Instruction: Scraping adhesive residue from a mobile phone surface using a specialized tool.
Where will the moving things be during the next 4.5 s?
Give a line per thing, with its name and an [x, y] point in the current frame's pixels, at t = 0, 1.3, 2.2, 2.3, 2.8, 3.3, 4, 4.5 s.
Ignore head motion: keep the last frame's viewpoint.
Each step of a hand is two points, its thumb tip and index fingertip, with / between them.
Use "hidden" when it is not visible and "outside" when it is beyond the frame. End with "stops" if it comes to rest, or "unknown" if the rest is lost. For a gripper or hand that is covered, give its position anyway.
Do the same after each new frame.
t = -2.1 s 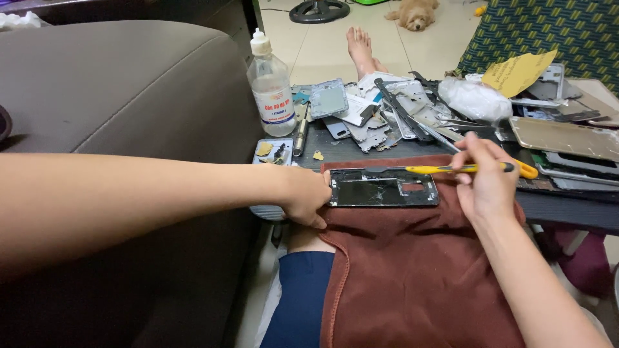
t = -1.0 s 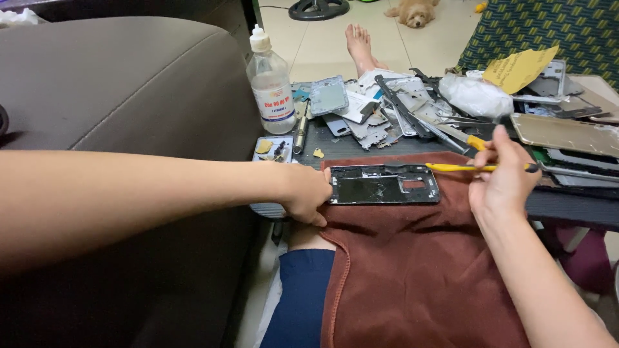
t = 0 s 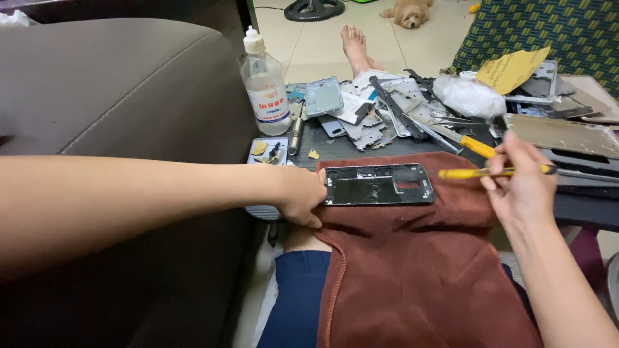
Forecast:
yellow and black toothbrush: [476, 173] [470, 181] [479, 179] [475, 180] [456, 182] [461, 182] [457, 182] [452, 182]
left hand: [317, 226]/[307, 192] [316, 227]/[305, 198] [315, 227]/[301, 200] [315, 227]/[304, 196] [315, 227]/[304, 199] [315, 228]/[302, 202] [315, 228]/[304, 197] [316, 227]/[299, 206]
right hand: [513, 134]/[508, 147] [510, 132]/[489, 145] [513, 133]/[505, 147] [509, 133]/[498, 145] [485, 147]/[469, 152] [488, 146]/[479, 150] [481, 148]/[470, 155] [474, 156]/[463, 156]

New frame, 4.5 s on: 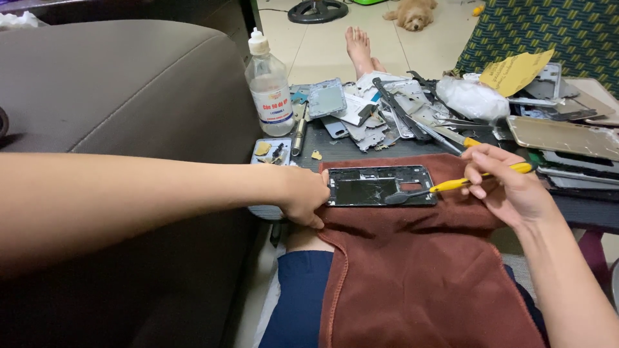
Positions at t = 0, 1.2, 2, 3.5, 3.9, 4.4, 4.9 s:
yellow and black toothbrush: [457, 183] [481, 181] [480, 179] [435, 165] [427, 176] [431, 168] [440, 169]
right hand: [479, 157]/[468, 157] [524, 131]/[501, 149] [521, 130]/[497, 149] [462, 149]/[447, 157] [457, 151]/[436, 159] [445, 139]/[439, 149] [467, 134]/[458, 148]

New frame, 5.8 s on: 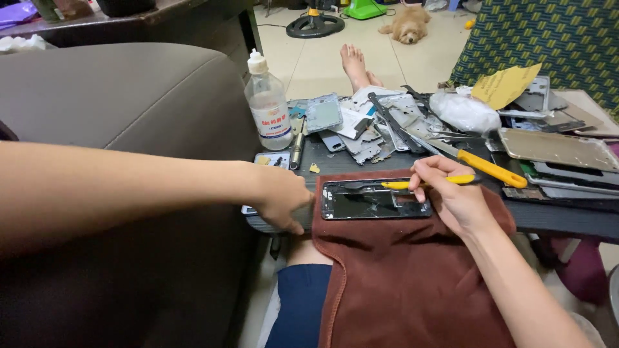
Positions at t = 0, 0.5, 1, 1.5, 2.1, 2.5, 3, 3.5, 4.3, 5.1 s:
yellow and black toothbrush: [408, 185] [410, 184] [412, 184] [416, 183] [417, 181] [427, 187] [428, 184] [444, 185] [425, 189] [460, 187]
left hand: [299, 231]/[294, 203] [296, 229]/[287, 209] [324, 238]/[313, 220] [303, 236]/[292, 213] [318, 244]/[313, 210] [314, 254]/[308, 222] [316, 256]/[309, 223] [310, 256]/[306, 231] [308, 254]/[305, 226] [293, 255]/[321, 195]
right hand: [418, 165]/[412, 166] [418, 163]/[413, 167] [421, 161]/[414, 163] [424, 162]/[419, 164] [432, 154]/[420, 163] [439, 152]/[426, 164] [440, 153]/[428, 162] [463, 146]/[458, 163] [433, 152]/[423, 173] [478, 150]/[466, 167]

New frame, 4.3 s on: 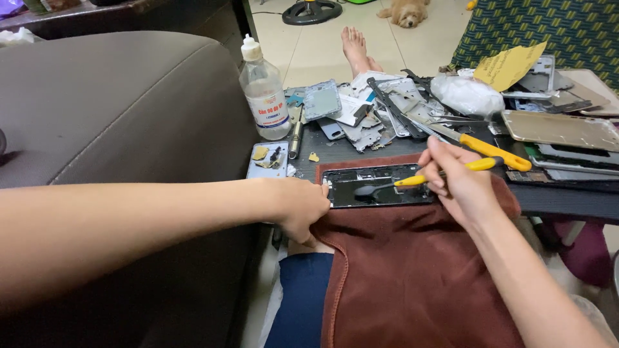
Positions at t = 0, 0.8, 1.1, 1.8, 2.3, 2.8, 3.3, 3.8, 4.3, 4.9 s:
yellow and black toothbrush: [426, 178] [462, 176] [461, 176] [451, 179] [450, 178] [449, 177] [465, 172] [468, 164] [412, 182] [402, 178]
left hand: [308, 245]/[304, 218] [293, 247]/[320, 186] [291, 241]/[319, 188] [307, 247]/[312, 203] [295, 248]/[320, 195] [298, 255]/[318, 198] [299, 249]/[320, 196] [297, 248]/[289, 228] [305, 241]/[294, 214] [308, 244]/[299, 215]
right hand: [434, 140]/[424, 162] [480, 137]/[468, 155] [480, 137]/[467, 155] [463, 142]/[450, 160] [463, 143]/[452, 160] [465, 141]/[453, 157] [484, 135]/[466, 152] [496, 124]/[467, 147] [424, 158]/[419, 179] [415, 158]/[409, 181]

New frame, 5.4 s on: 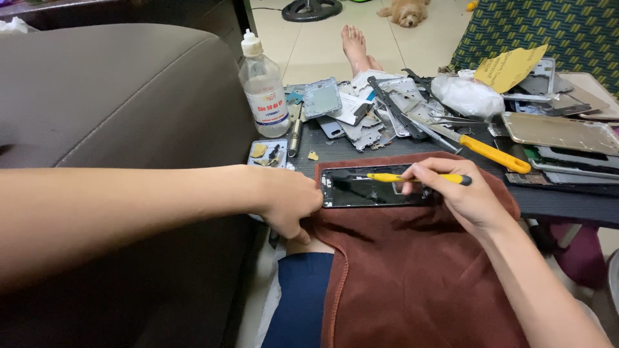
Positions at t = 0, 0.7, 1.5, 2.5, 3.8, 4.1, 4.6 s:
right hand: [412, 167]/[406, 183] [425, 157]/[411, 176] [424, 159]/[415, 184] [424, 157]/[416, 181] [416, 149]/[410, 180] [415, 152]/[411, 181] [409, 158]/[404, 183]

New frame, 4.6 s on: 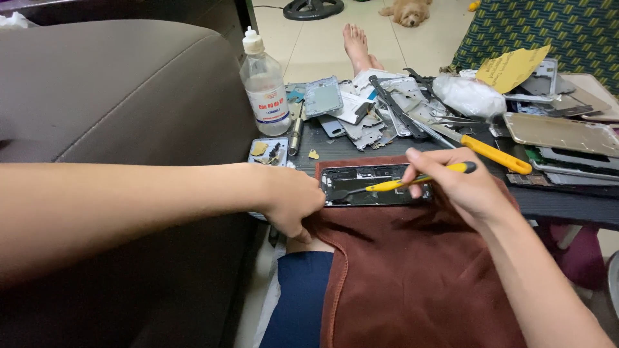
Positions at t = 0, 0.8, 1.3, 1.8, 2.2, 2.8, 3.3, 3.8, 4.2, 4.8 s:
yellow and black toothbrush: [399, 183] [413, 184] [446, 179] [449, 180] [427, 185] [415, 189] [417, 177] [445, 171] [403, 172] [458, 169]
left hand: [304, 241]/[294, 219] [304, 240]/[295, 220] [304, 240]/[293, 221] [304, 240]/[295, 220] [307, 244]/[300, 220] [310, 239]/[309, 223] [334, 222]/[321, 192] [336, 215]/[319, 177] [339, 215]/[321, 170] [339, 217]/[323, 164]
right hand: [412, 157]/[406, 182] [429, 149]/[424, 181] [479, 131]/[470, 167] [472, 138]/[463, 167] [449, 154]/[438, 178] [432, 168]/[426, 188] [436, 167]/[421, 171] [465, 172]/[466, 170] [414, 178]/[417, 173] [467, 176]/[477, 174]

